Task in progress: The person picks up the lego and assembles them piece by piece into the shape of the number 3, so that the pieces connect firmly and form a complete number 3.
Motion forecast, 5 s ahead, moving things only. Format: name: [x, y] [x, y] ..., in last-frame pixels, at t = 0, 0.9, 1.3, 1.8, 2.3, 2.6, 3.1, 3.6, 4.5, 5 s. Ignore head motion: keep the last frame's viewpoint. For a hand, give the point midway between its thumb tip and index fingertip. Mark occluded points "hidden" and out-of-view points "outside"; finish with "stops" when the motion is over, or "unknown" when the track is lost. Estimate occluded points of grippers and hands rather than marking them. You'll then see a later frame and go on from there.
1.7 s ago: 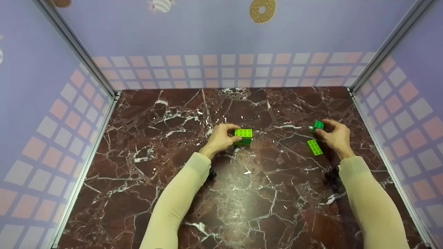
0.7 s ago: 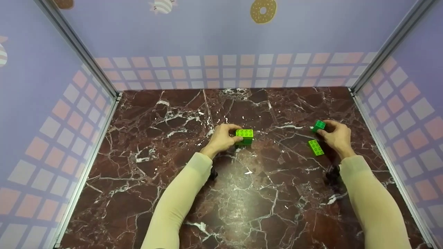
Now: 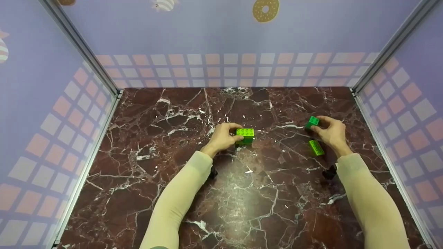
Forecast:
dark green square lego brick: [313, 122] [291, 121] [279, 120] [268, 121] [258, 124] [255, 126] [252, 128] stops
left hand: [241, 130] [241, 130] [241, 129] [241, 129] [241, 129] [241, 129] [242, 129] [246, 125] stops
right hand: [311, 120] [289, 117] [278, 117] [267, 118] [257, 121] [254, 123] [251, 125] stops

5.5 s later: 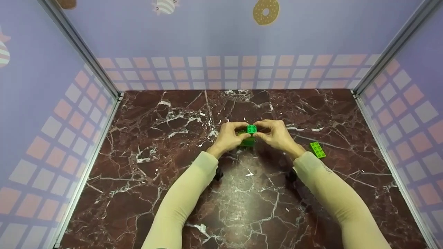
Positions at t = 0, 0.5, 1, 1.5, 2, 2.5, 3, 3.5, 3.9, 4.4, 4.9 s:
right hand: [250, 127] [250, 128] [250, 126] [252, 126] [266, 123] [283, 125] [296, 129] [311, 137] [314, 144] [314, 149] [314, 149]

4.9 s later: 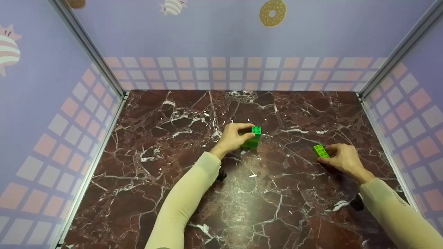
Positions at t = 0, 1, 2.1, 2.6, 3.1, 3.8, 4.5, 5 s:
lime green flat lego plate: [321, 151] [318, 151] [303, 141] [292, 134] [276, 132] [260, 129] [253, 128] [254, 129]
right hand: [318, 151] [317, 149] [302, 137] [290, 131] [275, 128] [258, 125] stops

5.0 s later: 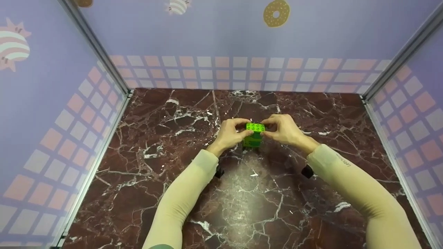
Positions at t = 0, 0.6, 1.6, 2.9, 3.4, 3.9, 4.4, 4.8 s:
dark green square lego brick: [257, 135] [257, 135] [257, 135] [257, 136] [258, 136] [258, 135] [259, 130] [259, 125]
lime green flat lego plate: [255, 127] [254, 127] [254, 128] [254, 128] [254, 128] [255, 127] [255, 121] [255, 118]
left hand: [249, 124] [249, 125] [249, 126] [244, 131] [244, 132] [244, 132] [245, 129] [244, 127]

